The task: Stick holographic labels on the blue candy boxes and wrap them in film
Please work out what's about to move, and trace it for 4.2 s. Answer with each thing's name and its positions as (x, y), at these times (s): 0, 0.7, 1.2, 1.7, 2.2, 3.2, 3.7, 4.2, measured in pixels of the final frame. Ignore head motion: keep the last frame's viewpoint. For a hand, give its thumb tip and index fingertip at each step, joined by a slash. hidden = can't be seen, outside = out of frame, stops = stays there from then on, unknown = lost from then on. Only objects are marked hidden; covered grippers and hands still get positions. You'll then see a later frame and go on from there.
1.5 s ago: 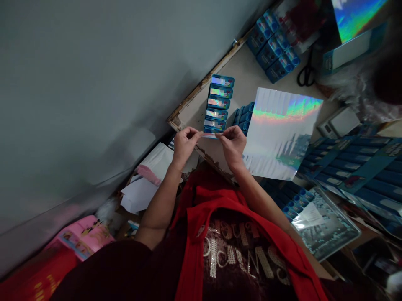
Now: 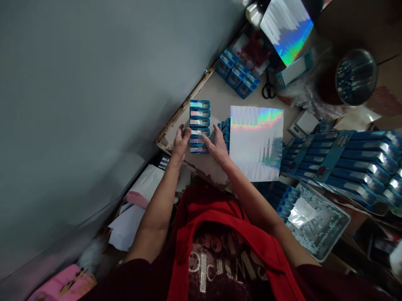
row of blue candy boxes: (200, 126) (167, 142) (177, 136) (174, 139) stops
holographic label strip: (198, 150) (165, 164) (171, 162) (176, 159) stops
left hand: (189, 128)/(185, 124) (170, 140)/(167, 138) (178, 139)/(175, 133) (214, 137)/(201, 121) (231, 108)/(232, 102) (251, 111)/(251, 113) (252, 110)/(252, 113) (254, 113)/(252, 115)
right hand: (204, 135)/(211, 126) (169, 151)/(176, 135) (179, 154)/(179, 148) (262, 138)/(258, 137) (283, 118)/(283, 109) (258, 119)/(254, 112) (260, 119)/(256, 119) (258, 118)/(254, 121)

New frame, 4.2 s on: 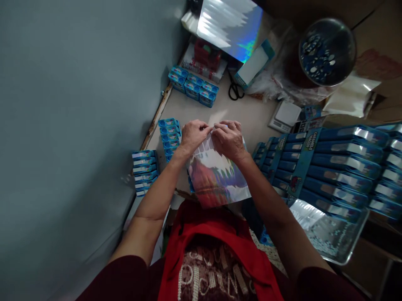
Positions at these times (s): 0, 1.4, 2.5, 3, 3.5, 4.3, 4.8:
holographic label strip: hidden (216, 150) (157, 119) (166, 121) (167, 122) (170, 122) (171, 121)
left hand: (210, 128)/(210, 129) (210, 128)/(211, 129) (148, 120)/(145, 123) (156, 124)/(154, 123) (157, 125)/(155, 124) (165, 118)/(159, 124) (148, 121)/(153, 129)
right hand: (213, 133)/(213, 135) (220, 148)/(222, 154) (155, 114)/(158, 117) (167, 121)/(169, 123) (167, 121)/(170, 122) unknown

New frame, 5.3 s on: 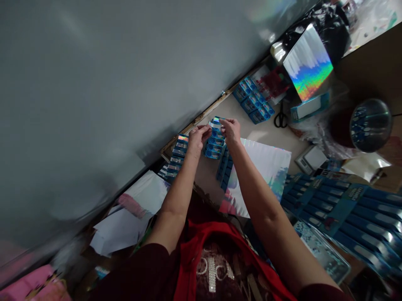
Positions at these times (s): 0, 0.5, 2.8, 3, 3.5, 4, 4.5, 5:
left hand: (210, 124)/(205, 126) (207, 118)/(206, 127) (209, 125)/(207, 123) (224, 118)/(225, 117) (273, 154)/(278, 151) (277, 150)/(278, 150) (270, 147)/(271, 148) (271, 148)/(273, 149)
right hand: (218, 117)/(225, 120) (219, 127)/(224, 122) (222, 129)/(229, 122) (231, 136)/(227, 127) (286, 155)/(284, 147) (289, 152)/(286, 155) (277, 149)/(272, 144) (277, 157)/(271, 154)

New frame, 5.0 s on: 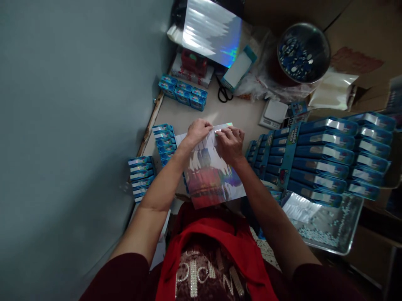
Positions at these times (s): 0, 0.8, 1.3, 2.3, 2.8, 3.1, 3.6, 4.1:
holographic label strip: hidden (179, 162) (139, 164) (154, 144) (157, 143) (158, 143) (161, 143) (160, 141)
left hand: (212, 129)/(212, 130) (160, 146)/(164, 143) (131, 158)/(145, 155) (152, 143)/(149, 147) (155, 141)/(152, 145) (156, 141)/(153, 144) (160, 142)/(161, 143) unknown
right hand: (218, 136)/(214, 134) (193, 160)/(200, 161) (136, 161)/(151, 160) (162, 140)/(164, 142) (164, 140)/(165, 142) (165, 141)/(166, 142) (168, 141)/(169, 140) (160, 135)/(165, 138)

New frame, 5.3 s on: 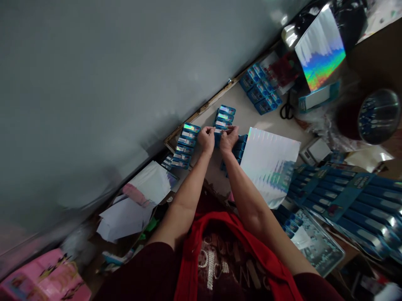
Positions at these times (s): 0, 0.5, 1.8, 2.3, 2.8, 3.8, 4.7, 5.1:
holographic label sheet: (268, 166) (268, 166) (268, 166) (268, 166) (262, 169) (261, 174) stops
holographic label strip: (217, 130) (218, 130) (224, 122) stops
left hand: (214, 128)/(215, 130) (213, 126)/(214, 129) (212, 129)/(212, 129) (218, 155)/(205, 139) (219, 136)/(213, 120) (281, 139)/(280, 139) (277, 140)/(277, 141) (282, 142)/(283, 141)
right hand: (224, 132)/(229, 128) (223, 131)/(228, 128) (225, 133)/(226, 128) (239, 181)/(233, 181) (298, 163)/(300, 158) (296, 141)/(293, 138) (288, 154)/(282, 149) (311, 168)/(305, 171)

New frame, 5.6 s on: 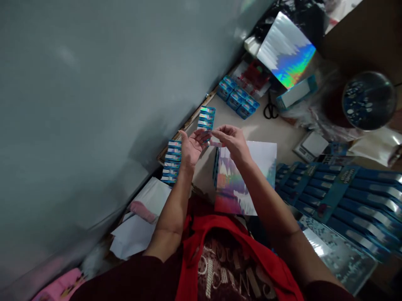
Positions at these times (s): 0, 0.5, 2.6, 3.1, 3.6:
holographic label strip: (212, 138) (195, 141) (201, 136) stops
left hand: (186, 125)/(205, 132) (184, 132)/(190, 137) unknown
right hand: (210, 128)/(214, 135) (193, 136)/(198, 141) (205, 136)/(209, 137) (211, 130)/(214, 134) (204, 138)/(208, 138)

